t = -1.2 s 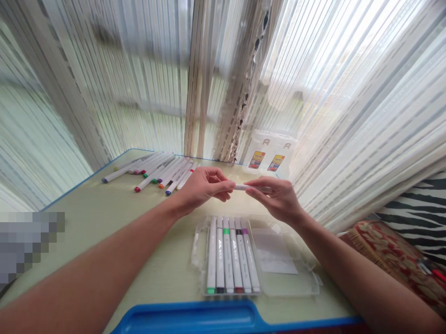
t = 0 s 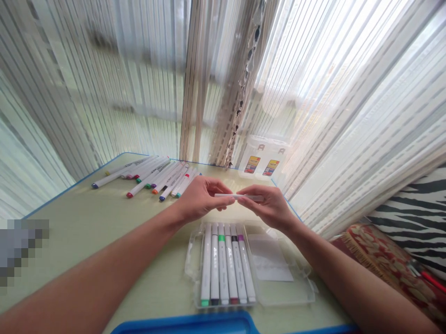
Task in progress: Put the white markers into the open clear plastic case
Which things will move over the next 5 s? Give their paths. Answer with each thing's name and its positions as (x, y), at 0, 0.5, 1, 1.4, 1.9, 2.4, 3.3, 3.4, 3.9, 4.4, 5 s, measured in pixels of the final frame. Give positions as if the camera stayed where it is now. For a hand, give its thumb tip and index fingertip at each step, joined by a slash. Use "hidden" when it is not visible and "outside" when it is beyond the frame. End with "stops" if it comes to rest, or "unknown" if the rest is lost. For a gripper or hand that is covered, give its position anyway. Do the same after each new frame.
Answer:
white marker with gray ends: (238, 197) (238, 201) (240, 199) (240, 198) (240, 197) (238, 198) (238, 195) (238, 196) (237, 194) (234, 190) (232, 188)
left hand: (241, 202)/(233, 198) (241, 201)/(238, 205) (242, 201)/(233, 203) (240, 206)/(236, 202) (239, 192)/(234, 201) (244, 203)/(243, 200) (243, 198)/(234, 199) (243, 195)/(235, 199) (243, 198)/(235, 197) (235, 189)/(229, 191) (232, 185)/(226, 190)
right hand: (238, 200)/(237, 198) (235, 205)/(239, 207) (235, 205)/(240, 203) (235, 200)/(242, 205) (238, 204)/(242, 199) (240, 196)/(244, 201) (241, 199)/(240, 199) (240, 202)/(240, 200) (242, 196)/(243, 195) (249, 189)/(239, 189) (250, 193)/(239, 186)

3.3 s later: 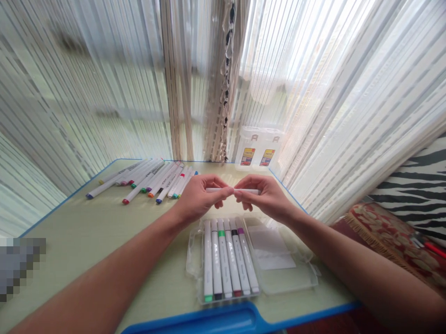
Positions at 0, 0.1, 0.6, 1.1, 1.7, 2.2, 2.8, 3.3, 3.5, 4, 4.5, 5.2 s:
white marker with gray ends: (233, 190) (233, 191) (232, 189) (229, 185) (226, 184) (227, 183) (229, 172) (229, 169) (230, 171) (232, 180) (229, 189) (232, 174)
left hand: (238, 192)/(230, 194) (238, 190)/(230, 194) (237, 192)/(230, 192) (229, 184)/(223, 187) (226, 181)/(220, 186) (228, 180)/(223, 186) (217, 169)/(221, 168) (215, 170)/(221, 167) (215, 169)/(222, 168) (225, 182)/(218, 183) (236, 194)/(230, 193) (218, 170)/(224, 174)
right hand: (235, 194)/(236, 194) (234, 197)/(236, 194) (237, 190)/(238, 190) (243, 182)/(233, 183) (245, 187)/(233, 181) (240, 187)/(234, 183) (248, 173)/(241, 173) (250, 170)/(241, 173) (250, 170)/(243, 177) (244, 179)/(241, 181) (233, 193)/(241, 194) (253, 165)/(245, 172)

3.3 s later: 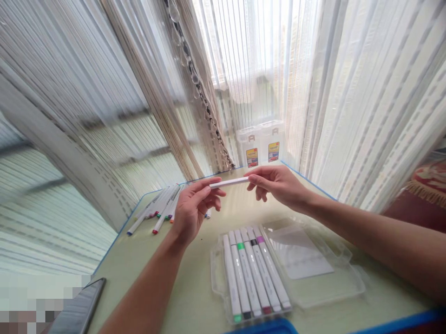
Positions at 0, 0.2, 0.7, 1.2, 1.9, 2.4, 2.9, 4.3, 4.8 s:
white marker with gray ends: (229, 182) (230, 183) (235, 191) (235, 200) (235, 185) (232, 181) (233, 181) (242, 203) (240, 199)
left hand: (214, 188)/(221, 181) (214, 187)/(222, 182) (228, 196)/(224, 197) (242, 204)/(238, 203) (219, 186)/(228, 186) (215, 186)/(224, 181) (222, 188)/(223, 181) (245, 208)/(239, 211) (239, 199)/(242, 205)
right hand: (248, 177)/(244, 180) (249, 177)/(246, 184) (244, 188)/(246, 188) (238, 205)/(248, 202) (252, 170)/(248, 178) (252, 172)/(250, 174) (250, 174)/(252, 175) (241, 207)/(249, 200) (240, 208)/(246, 201)

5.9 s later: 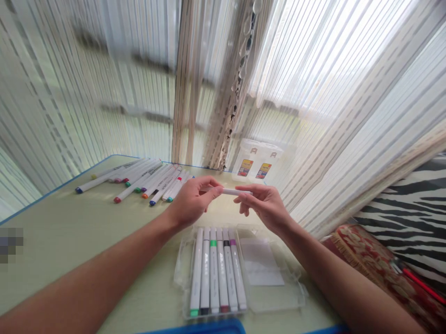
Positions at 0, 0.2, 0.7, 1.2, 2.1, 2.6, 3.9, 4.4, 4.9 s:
white marker with gray ends: (231, 191) (230, 190) (230, 188) (228, 184) (235, 183) (234, 186) (232, 198) (234, 186) (234, 184)
left hand: (225, 189)/(221, 196) (223, 187)/(221, 194) (220, 183)/(222, 187) (221, 181)/(220, 182) (220, 183)/(225, 179) (222, 187)/(224, 186) (231, 200)/(222, 201) (220, 183)/(220, 186) (219, 183)/(227, 182)
right hand: (241, 196)/(235, 189) (246, 190)/(235, 188) (248, 185)/(238, 187) (249, 187)/(240, 182) (253, 180)/(246, 181) (250, 182)/(246, 184) (233, 201)/(233, 202) (250, 183)/(238, 182) (255, 178)/(244, 182)

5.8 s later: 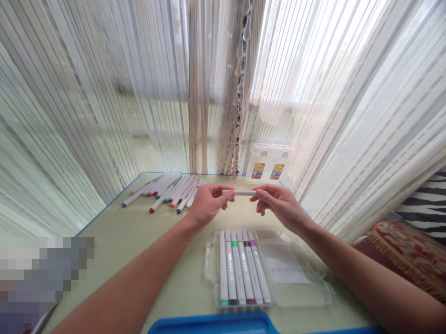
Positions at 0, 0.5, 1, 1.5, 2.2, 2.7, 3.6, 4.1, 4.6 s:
white marker with gray ends: (242, 193) (243, 193) (247, 205) (248, 206) (244, 196) (243, 195) (247, 188) (248, 189) (248, 195)
left hand: (239, 192)/(237, 191) (239, 195)/(239, 194) (249, 210)/(238, 211) (250, 208)/(240, 212) (239, 195)/(235, 200) (238, 193)/(234, 197) (231, 189)/(237, 186) (235, 189)/(238, 190) (241, 196)/(233, 199)
right hand: (256, 191)/(252, 193) (257, 191)/(254, 196) (246, 211)/(257, 208) (249, 199)/(257, 208) (258, 195)/(245, 193) (259, 197)/(245, 192) (265, 181)/(256, 185) (264, 181)/(257, 187) (260, 186)/(253, 192)

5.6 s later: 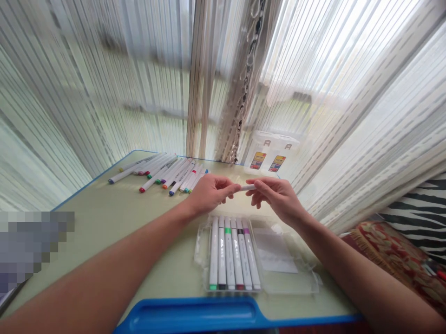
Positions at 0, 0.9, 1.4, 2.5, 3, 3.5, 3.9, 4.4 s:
white marker with gray ends: (245, 187) (236, 173) (240, 171) (247, 180) (249, 184) (242, 171) (242, 173) (239, 175)
left hand: (243, 188)/(236, 198) (222, 166)/(224, 167) (224, 165)/(226, 164) (244, 187)/(249, 175) (251, 196)/(258, 180) (233, 170)/(232, 165) (226, 167)/(224, 169) (231, 173)/(229, 176)
right hand: (255, 183)/(245, 184) (256, 176)/(250, 179) (258, 174)/(250, 175) (251, 181)/(243, 181) (251, 183)/(243, 181) (259, 176)/(251, 177) (263, 177)/(252, 173) (259, 186)/(250, 172)

